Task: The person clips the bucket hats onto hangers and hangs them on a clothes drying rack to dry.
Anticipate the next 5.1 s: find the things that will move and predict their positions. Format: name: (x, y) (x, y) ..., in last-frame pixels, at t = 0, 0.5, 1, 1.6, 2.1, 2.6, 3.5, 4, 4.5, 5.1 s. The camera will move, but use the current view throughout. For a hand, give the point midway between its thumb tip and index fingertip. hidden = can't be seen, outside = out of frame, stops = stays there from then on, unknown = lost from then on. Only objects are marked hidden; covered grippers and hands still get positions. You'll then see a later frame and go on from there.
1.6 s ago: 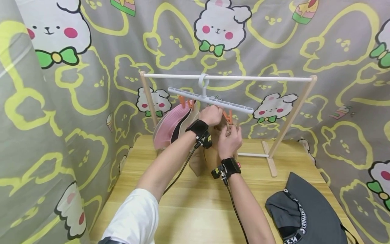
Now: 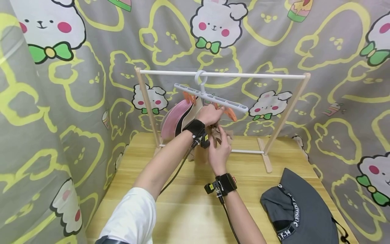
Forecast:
dark gray bucket hat: (300, 210) (300, 210) (300, 210) (300, 210) (294, 209) (290, 208) (283, 205) (265, 193) (247, 179) (243, 158)
tan woven hat: (206, 152) (207, 149) (218, 149) stops
left hand: (222, 109) (218, 115) (221, 115) (227, 111) (227, 112) (228, 111) (233, 111) (234, 111) (233, 111) (231, 113)
right hand: (216, 131) (212, 146) (224, 166) (278, 168) unknown

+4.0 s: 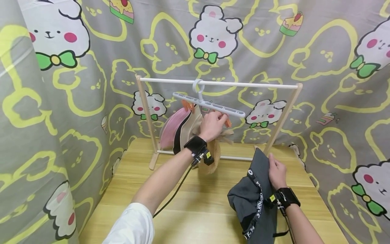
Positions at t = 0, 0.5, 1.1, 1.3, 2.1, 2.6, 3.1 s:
dark gray bucket hat: (256, 198) (237, 183) (233, 162) (227, 161) (218, 162) (213, 165) (210, 162)
right hand: (274, 163) (260, 152) (251, 132) (246, 130) (236, 132) (229, 130) (232, 129)

